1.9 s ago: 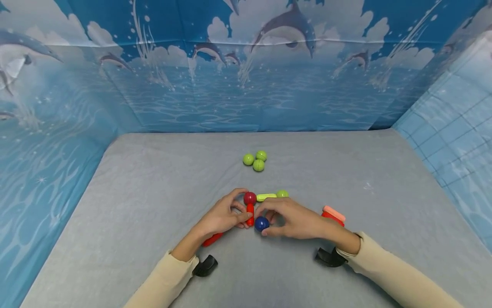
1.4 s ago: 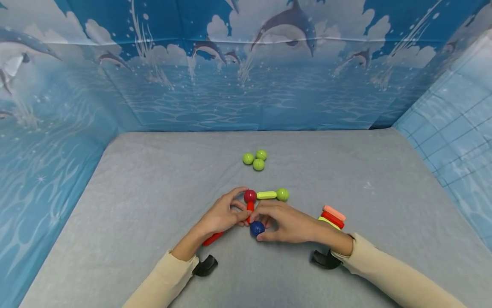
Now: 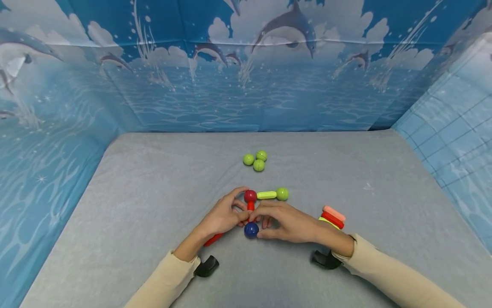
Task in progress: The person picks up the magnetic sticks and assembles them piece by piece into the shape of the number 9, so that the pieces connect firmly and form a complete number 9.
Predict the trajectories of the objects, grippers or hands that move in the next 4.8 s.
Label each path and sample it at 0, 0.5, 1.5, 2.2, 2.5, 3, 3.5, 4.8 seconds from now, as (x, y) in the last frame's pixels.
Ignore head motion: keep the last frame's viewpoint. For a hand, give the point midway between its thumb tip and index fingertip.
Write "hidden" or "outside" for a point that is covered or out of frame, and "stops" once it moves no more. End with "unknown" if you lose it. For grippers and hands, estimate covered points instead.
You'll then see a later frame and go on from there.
pink magnetic stick: (334, 213) (334, 213) hidden (333, 213) (334, 213) (332, 208) (320, 206) (278, 220)
left hand: (257, 200) (259, 201) (262, 226) stops
right hand: (261, 231) (280, 221) (326, 204) (338, 215) (337, 217) (333, 212) (320, 206) (282, 223)

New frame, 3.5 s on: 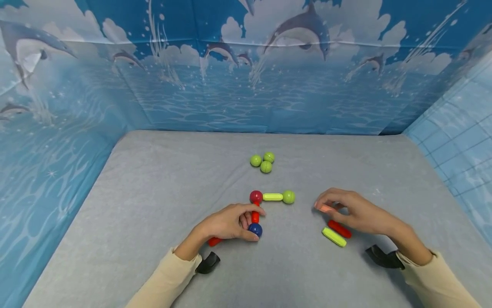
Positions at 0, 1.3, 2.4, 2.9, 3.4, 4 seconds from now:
pink magnetic stick: (328, 210) (285, 222) (274, 230) stops
right hand: (327, 210) (288, 226) (279, 233) (284, 220) (283, 183) (275, 166)

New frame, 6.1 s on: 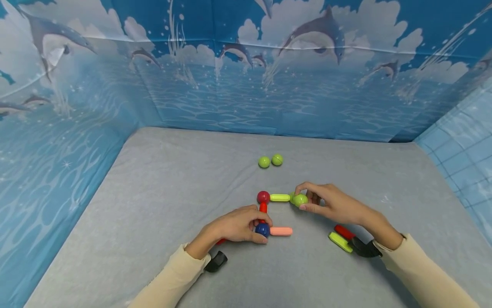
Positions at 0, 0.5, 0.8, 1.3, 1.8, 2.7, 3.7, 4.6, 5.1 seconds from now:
green magnetic ball: (301, 201) (304, 217) (302, 226) (302, 229) stops
red magnetic stick: (345, 233) (345, 233) (345, 233) (345, 233) (345, 233) (345, 233) (345, 232) (315, 208) (303, 211)
right hand: (305, 202) (307, 218) (306, 227) (305, 231) (309, 228) (349, 225) (346, 228) (321, 204) (310, 206)

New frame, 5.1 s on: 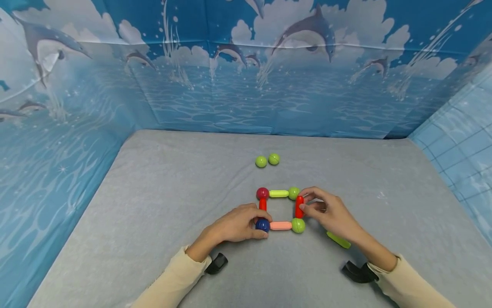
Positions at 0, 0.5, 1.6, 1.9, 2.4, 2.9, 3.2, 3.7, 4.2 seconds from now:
right hand: (307, 203) (306, 201) (310, 199) (317, 206) (326, 213) (335, 224) (340, 229) (344, 238) (338, 243)

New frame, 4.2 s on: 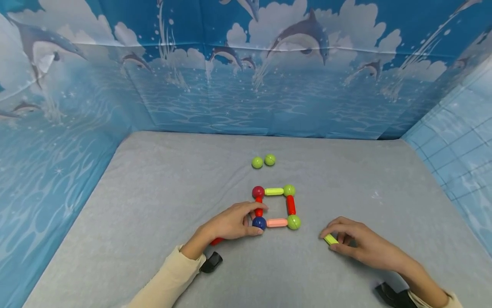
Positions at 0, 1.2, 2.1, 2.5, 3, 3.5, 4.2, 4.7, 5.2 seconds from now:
blue magnetic ball: (259, 223) (258, 222) (258, 223) (259, 219) (262, 213) stops
lime green magnetic stick: (332, 241) (311, 236) (297, 239) (297, 239) (297, 238) (298, 237) (296, 232) stops
right hand: (333, 242) (315, 233) (302, 233) (300, 228) (300, 223) (301, 221) stops

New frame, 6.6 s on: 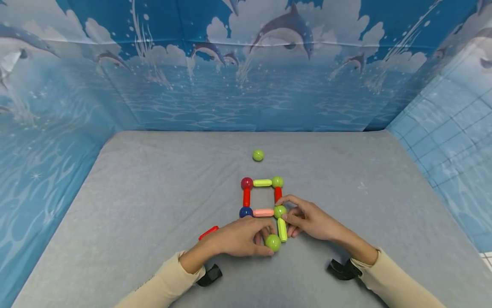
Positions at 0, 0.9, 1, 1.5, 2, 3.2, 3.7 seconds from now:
green magnetic ball: (273, 243) (283, 250) stops
red magnetic stick: (208, 233) (208, 233) (208, 233) (208, 233) hidden (207, 233) (222, 235)
left hand: (282, 245) (286, 253) (286, 253) (273, 244) (244, 238) (221, 237) (233, 239)

